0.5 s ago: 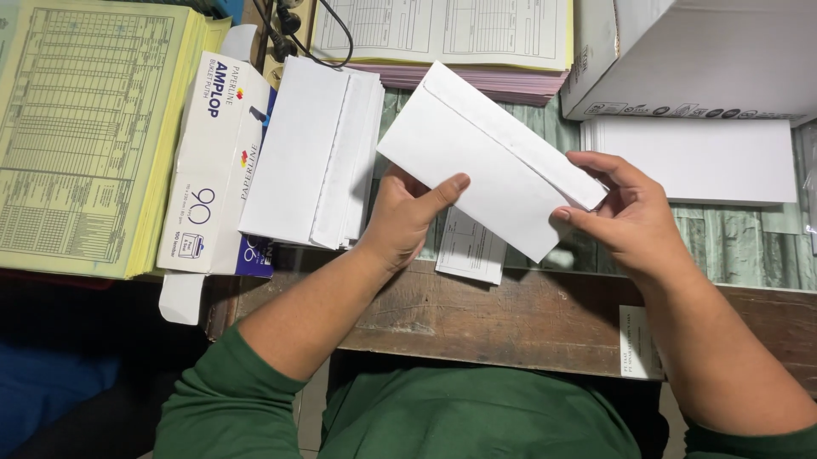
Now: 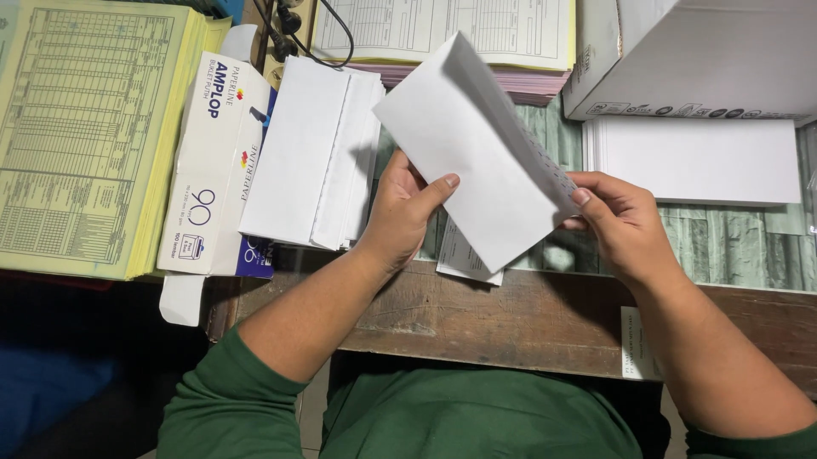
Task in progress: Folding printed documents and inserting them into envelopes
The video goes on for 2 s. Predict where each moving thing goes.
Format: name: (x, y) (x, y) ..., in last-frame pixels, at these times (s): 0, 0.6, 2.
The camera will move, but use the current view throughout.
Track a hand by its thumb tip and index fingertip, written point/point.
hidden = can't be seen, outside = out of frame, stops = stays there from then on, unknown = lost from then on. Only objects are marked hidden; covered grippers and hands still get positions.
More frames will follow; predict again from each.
white envelope with patterned lining: (477, 153) (492, 189) (534, 187)
left hand: (455, 180)/(441, 140) (462, 193)/(447, 136) (512, 248)/(468, 148)
right hand: (574, 196)/(557, 181) (581, 230)/(550, 181) (525, 237)/(532, 211)

